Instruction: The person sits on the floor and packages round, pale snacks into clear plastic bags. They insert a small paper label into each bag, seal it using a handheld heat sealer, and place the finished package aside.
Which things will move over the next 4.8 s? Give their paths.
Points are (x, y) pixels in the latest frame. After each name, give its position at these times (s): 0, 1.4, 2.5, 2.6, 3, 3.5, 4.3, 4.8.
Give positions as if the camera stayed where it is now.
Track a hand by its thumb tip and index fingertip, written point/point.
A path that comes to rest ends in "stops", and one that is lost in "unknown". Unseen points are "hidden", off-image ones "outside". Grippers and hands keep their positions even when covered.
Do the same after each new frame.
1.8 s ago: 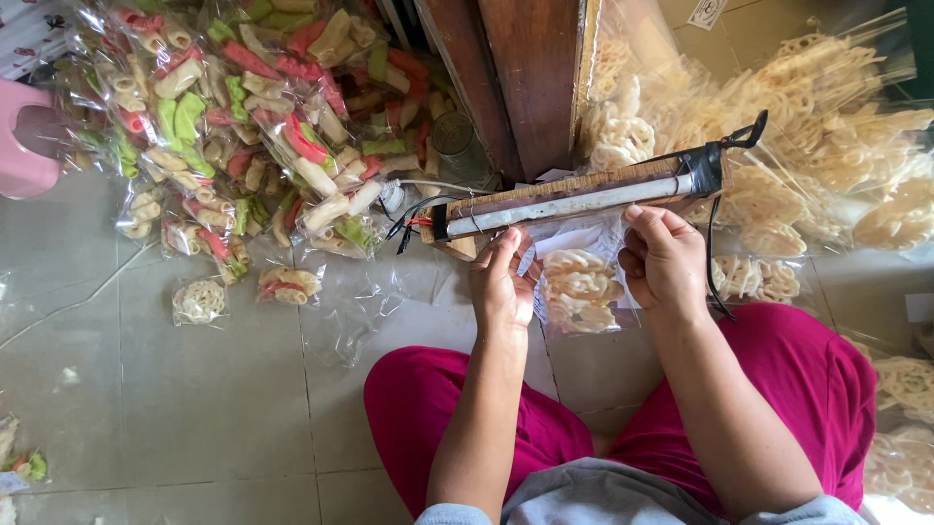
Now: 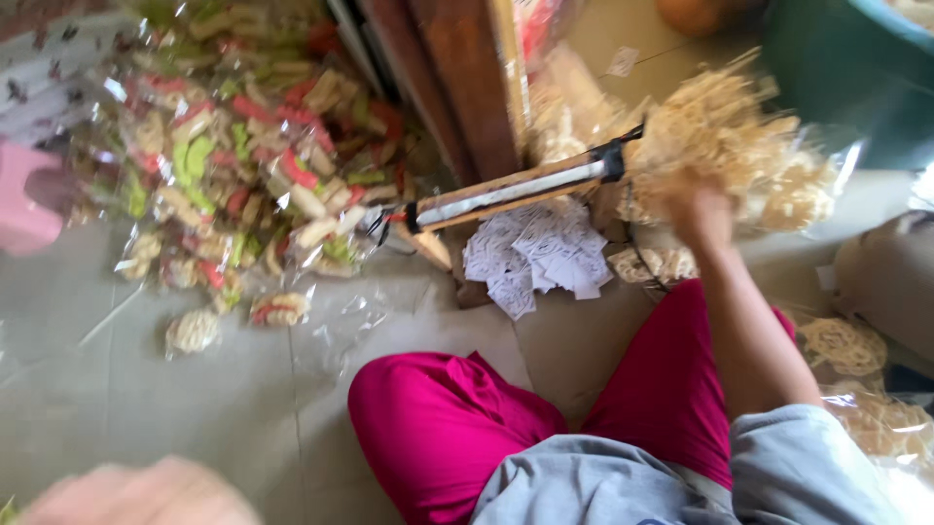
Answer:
clear bag of round pale crackers: hidden (515, 340) (533, 327) (533, 329) (538, 343) (549, 346) (533, 352) (544, 377)
small white paper label: hidden (572, 271) (566, 303) (562, 317) (535, 312) hidden hidden hidden
left hand: (115, 475)/(95, 483) (533, 370)/(484, 312) (508, 350)/(495, 306) (512, 347)/(500, 306) (528, 347)/(516, 304) (538, 356)/(530, 310) (510, 392)/(491, 309) (505, 391)/(505, 399)
right hand: (669, 192)/(678, 184) (589, 276)/(593, 252) (595, 312)/(585, 305) (585, 321)/(581, 319) (542, 315)/(553, 333) (558, 335)/(547, 327) (561, 327)/(557, 319) (596, 402)/(594, 388)

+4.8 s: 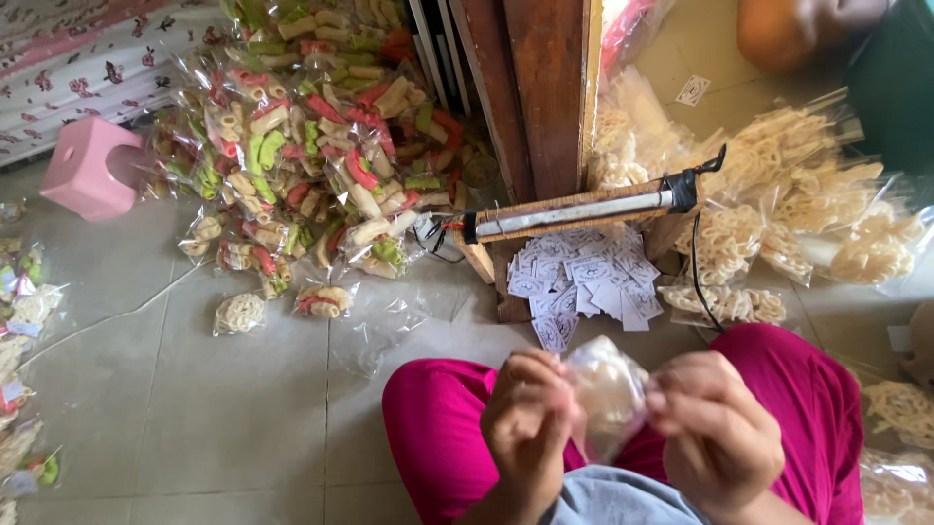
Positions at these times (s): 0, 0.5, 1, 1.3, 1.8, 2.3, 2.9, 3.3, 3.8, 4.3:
clear bag of round pale crackers: (604, 391) (624, 418) (599, 356) (590, 333) (596, 336) (585, 297) (584, 288) (584, 288) (572, 328) (602, 363)
left hand: (566, 399)/(564, 408) (538, 407)/(563, 408) (546, 320)/(565, 332) (567, 331)/(568, 321) (560, 299)/(555, 300) (530, 252)/(528, 256) (529, 237)/(527, 243) (529, 238)/(529, 243) (522, 312)/(527, 324) (626, 379)/(581, 325)
right hand: (656, 423)/(654, 409) (706, 383)/(703, 403) (650, 308)/(631, 314) (625, 327)/(621, 305) (634, 288)/(642, 294) (625, 234)/(628, 239) (623, 224)/(629, 228) (624, 225)/(628, 230) (664, 264)/(655, 265) (643, 384)/(627, 334)

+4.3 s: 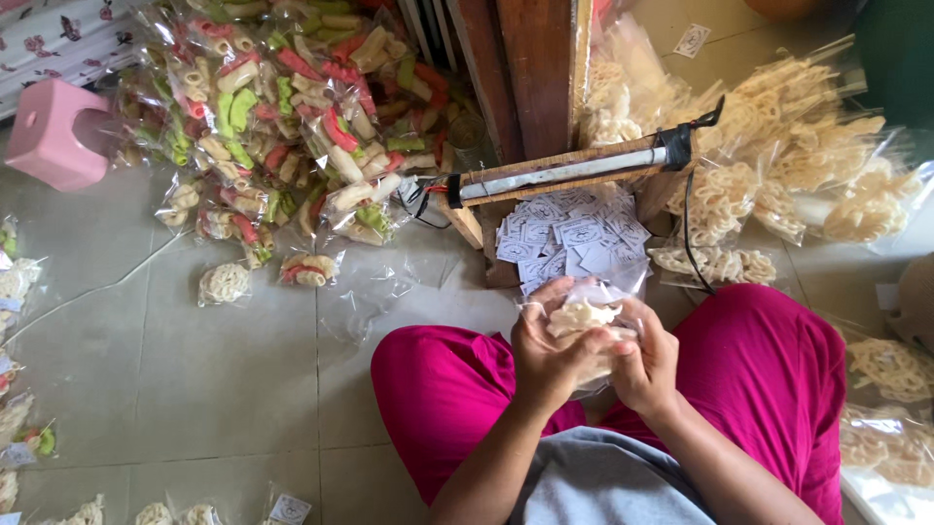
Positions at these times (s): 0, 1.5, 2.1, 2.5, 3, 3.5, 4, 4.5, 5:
clear bag of round pale crackers: hidden (478, 372) (569, 325) (582, 346) (580, 363) (586, 348) (577, 294) (569, 287) (573, 258)
small white paper label: hidden hidden hidden (587, 366) (577, 384) (597, 352) (591, 304) (585, 272) (576, 232)
left hand: (611, 339)/(566, 286) (466, 398)/(457, 330) (559, 360)/(527, 298) (571, 376)/(553, 308) (532, 378)/(542, 336) (517, 319)/(518, 322) (547, 298)/(552, 287) (526, 241)/(525, 245) (512, 208)/(511, 213)
right hand: (628, 344)/(614, 293) (558, 286)/(563, 275) (625, 304)/(596, 310) (602, 367)/(594, 342) (619, 348)/(615, 348) (659, 302)/(659, 309) (620, 284)/(621, 273) (620, 228)/(624, 236) (611, 195)/(613, 201)

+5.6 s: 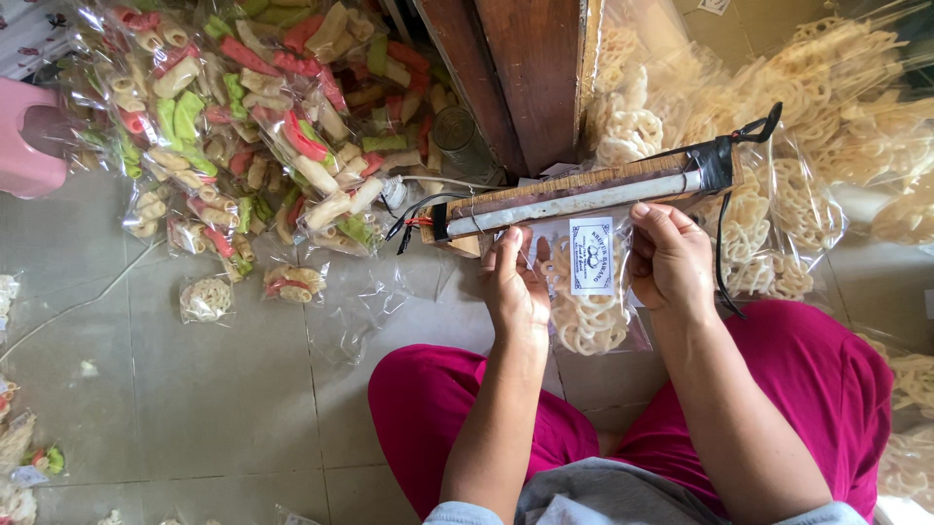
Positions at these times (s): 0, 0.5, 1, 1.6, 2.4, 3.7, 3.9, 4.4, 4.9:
clear bag of round pale crackers: (588, 290) (591, 307) (558, 399) outside (640, 479) (643, 457) (585, 446) (611, 445) (615, 462)
small white paper label: (591, 257) (604, 278) (581, 400) outside (646, 478) hidden hidden (626, 465) (620, 479)
left hand: (514, 230)/(512, 233) (520, 247)/(521, 257) (490, 385)/(491, 398) outside (618, 448)/(625, 429) (638, 486)/(627, 469) (586, 468)/(578, 454) (611, 453)/(606, 449) (617, 466)/(601, 457)
right hand: (633, 209)/(639, 213) (656, 231)/(660, 239) (661, 352)/(668, 297) outside/(663, 445) (698, 473)/(661, 427) (676, 448)/(660, 426) (617, 452)/(608, 425) (654, 436)/(639, 418) (658, 456)/(648, 433)

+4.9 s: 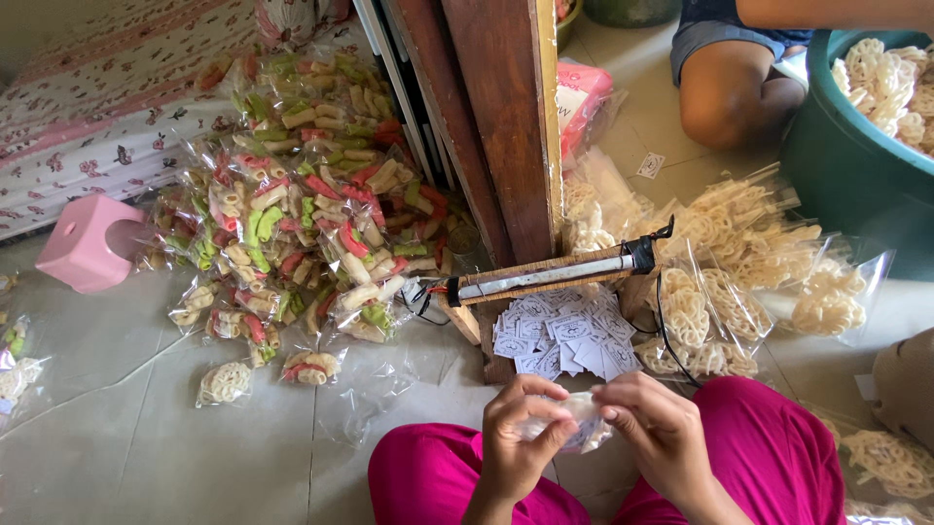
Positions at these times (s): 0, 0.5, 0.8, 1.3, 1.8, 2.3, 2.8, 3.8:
clear bag of round pale crackers: (575, 421) (581, 398) (578, 397) (589, 428) (577, 376) (575, 370) (559, 355) (562, 344)
small white paper label: (579, 435) (583, 435) (586, 436) (589, 437) (588, 405) (587, 380) (558, 339) (560, 329)
left hand: (575, 419)/(564, 417) (573, 446)/(562, 442) (579, 464)/(569, 451) (554, 393)/(542, 367) (547, 385)/(545, 373) (536, 368)/(531, 372) (505, 311)/(507, 315) (504, 307)/(508, 310)
right hand: (603, 412)/(598, 405) (632, 440)/(616, 423) (634, 461)/(622, 437) (623, 378)/(611, 386) (607, 386)/(605, 367) (604, 348)/(614, 351) (588, 299)/(589, 301) (585, 285)/(587, 287)

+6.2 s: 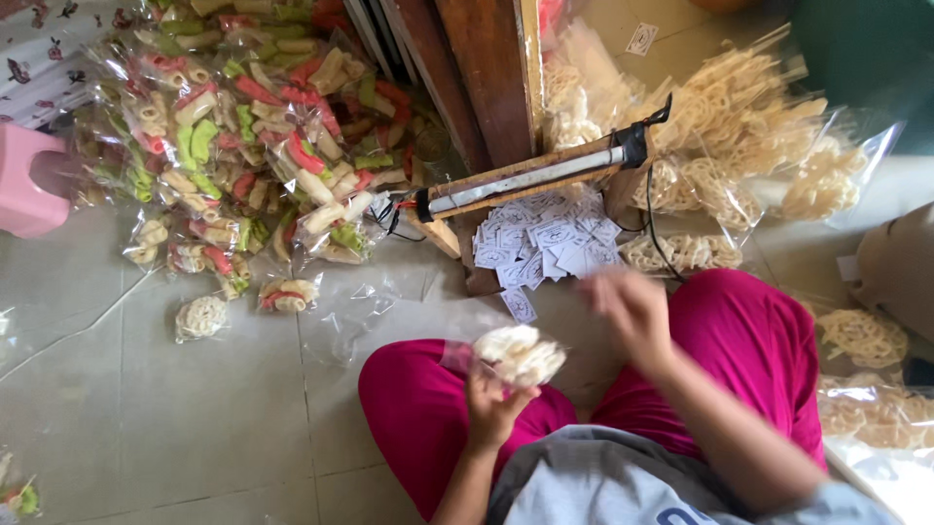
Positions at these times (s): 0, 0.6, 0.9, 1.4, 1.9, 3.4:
clear bag of round pale crackers: (512, 356) (478, 402) (509, 325) (524, 314) (526, 326) (558, 345)
small white paper label: hidden hidden hidden (594, 224) (566, 329) hidden
left hand: (538, 391)/(484, 341) (506, 404)/(476, 330) (522, 366)/(493, 304) (535, 347)/(501, 300) (503, 334)/(496, 303) (573, 385)/(534, 309)
right hand: (591, 298)/(589, 308) (602, 238)/(599, 231) (581, 222)/(595, 242) (597, 249)/(593, 241) (575, 314)/(553, 314) (591, 329)/(580, 307)

